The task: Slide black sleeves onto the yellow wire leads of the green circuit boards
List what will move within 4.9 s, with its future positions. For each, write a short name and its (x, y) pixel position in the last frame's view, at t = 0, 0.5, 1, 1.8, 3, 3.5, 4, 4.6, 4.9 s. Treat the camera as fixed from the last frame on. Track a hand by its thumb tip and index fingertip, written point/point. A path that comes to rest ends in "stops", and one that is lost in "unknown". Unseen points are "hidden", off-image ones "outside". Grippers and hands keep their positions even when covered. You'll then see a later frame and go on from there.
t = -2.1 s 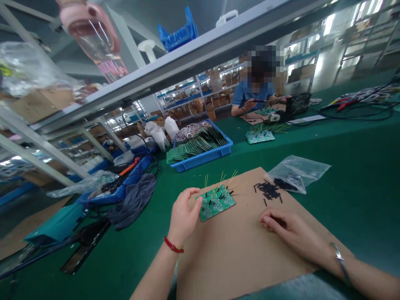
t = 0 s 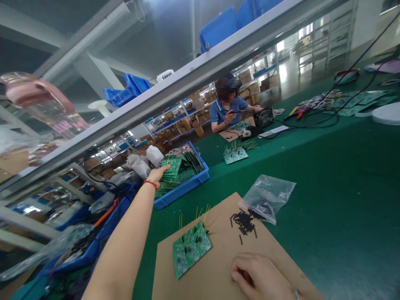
green circuit board with yellow leads: (171, 169) outside outside outside outside stops
stack of green circuit boards: (171, 172) outside outside outside outside stops
small black sleeve: hidden hidden hidden hidden hidden (222, 228) (232, 259) (236, 258) (229, 275)
left hand: (170, 166)/(171, 168) outside/(217, 295) outside/(214, 294) outside/(213, 297) (186, 287)/(191, 274) outside outside outside (218, 291)/outside
right hand: (239, 275)/(236, 284) (261, 224)/(258, 216) outside/(202, 299) outside/(208, 283) (227, 213)/(231, 214) (224, 234)/(223, 229) (231, 263)/(230, 255) (232, 263)/(236, 259) (226, 273)/(233, 268)

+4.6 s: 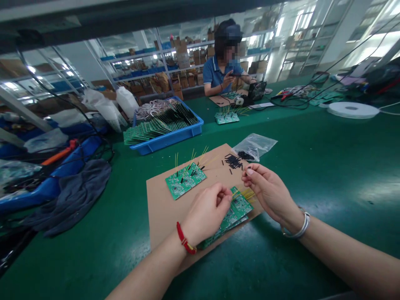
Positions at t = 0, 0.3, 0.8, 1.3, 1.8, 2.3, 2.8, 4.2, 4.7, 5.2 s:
small black sleeve: (248, 168) (241, 179) (239, 181) (238, 183) (237, 182) (237, 183) (225, 201) hidden (212, 213) (212, 213)
small black sleeve: hidden hidden hidden hidden hidden hidden hidden hidden (231, 165) (242, 155)
left hand: (229, 195)/(232, 198) (231, 189)/(230, 197) (230, 189)/(229, 198) (230, 190)/(229, 198) (230, 189)/(229, 197) (229, 189)/(228, 197) (216, 202)/(230, 195) (215, 213)/(215, 220) (188, 183)/(190, 187) (269, 281)/(274, 287)
right hand: (246, 170)/(245, 171) (241, 175)/(242, 176) (239, 178)/(240, 180) (238, 179)/(240, 181) (237, 178)/(239, 182) (238, 178)/(240, 183) (228, 202)/(227, 200) (233, 165)/(233, 165) (234, 166)/(234, 168) (243, 157)/(243, 158)

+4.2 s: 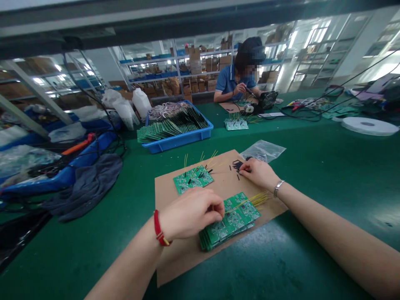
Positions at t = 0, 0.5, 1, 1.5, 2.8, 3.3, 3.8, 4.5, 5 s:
small black sleeve: hidden (238, 171) (251, 161) (258, 177) (262, 177) (259, 181) stops
left hand: (223, 216)/(223, 223) (204, 183)/(204, 186) (280, 285)/(286, 293) (250, 196)/(249, 199) (255, 186)/(256, 193) (259, 186)/(258, 195) stops
right hand: (241, 171)/(241, 172) (241, 172)/(242, 175) (253, 164)/(252, 165) (263, 176)/(258, 175) (270, 174)/(266, 175) (269, 175)/(265, 178) stops

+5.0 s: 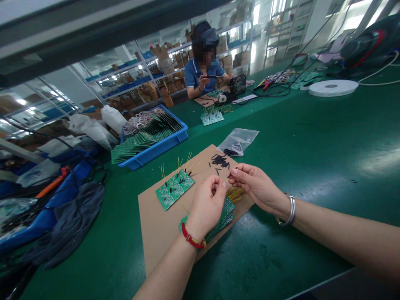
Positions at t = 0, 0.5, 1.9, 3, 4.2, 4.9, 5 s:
small black sleeve: (229, 175) (228, 178) (216, 200) (212, 204) stops
small black sleeve: hidden hidden hidden hidden (215, 171) (231, 175) (232, 179)
left hand: (225, 182)/(226, 190) (225, 182)/(226, 189) (183, 178)/(182, 174) (286, 248)/(288, 249) (235, 204)/(240, 205) (232, 196)/(239, 188) (234, 195)/(241, 184)
right hand: (230, 170)/(232, 174) (230, 171)/(233, 177) (217, 202)/(208, 196) (231, 192)/(229, 192) (218, 171)/(219, 172) (231, 177)/(236, 178) (232, 181)/(237, 182)

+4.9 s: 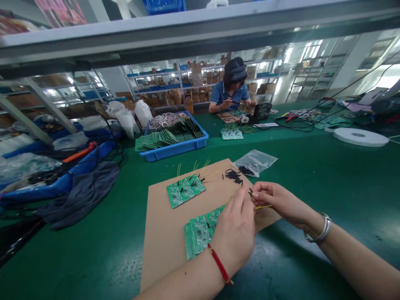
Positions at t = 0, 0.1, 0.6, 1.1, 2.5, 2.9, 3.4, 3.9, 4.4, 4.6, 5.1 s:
small black sleeve: (251, 193) (252, 196) (254, 190) (255, 192) (254, 195) (253, 197) (242, 209) (248, 207) (247, 209) (243, 214) (225, 198)
left hand: (249, 213)/(256, 207) (252, 213)/(259, 203) (253, 207)/(258, 209) (250, 202)/(250, 215) (249, 203)/(249, 214) (250, 203)/(250, 213) (217, 192)/(217, 185) (179, 205)/(177, 202) (183, 207)/(182, 205) (185, 207)/(184, 205) (192, 214)/(189, 205)
right hand: (251, 194)/(254, 197) (251, 198)/(254, 201) (256, 189)/(252, 186) (258, 189)/(258, 192) (256, 191)/(257, 195) (254, 193)/(256, 198) (244, 210)/(245, 211) (249, 202)/(247, 202) (247, 203)/(245, 211) (246, 209)/(240, 213) (246, 206)/(233, 207)

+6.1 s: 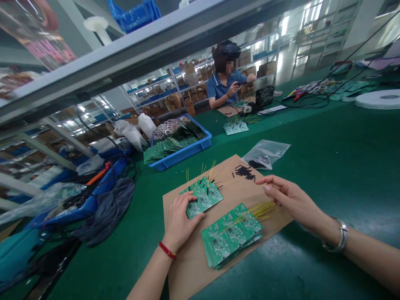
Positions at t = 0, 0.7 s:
small black sleeve: (212, 181) (221, 186)
left hand: (202, 212)/(197, 201) (197, 205)/(187, 189)

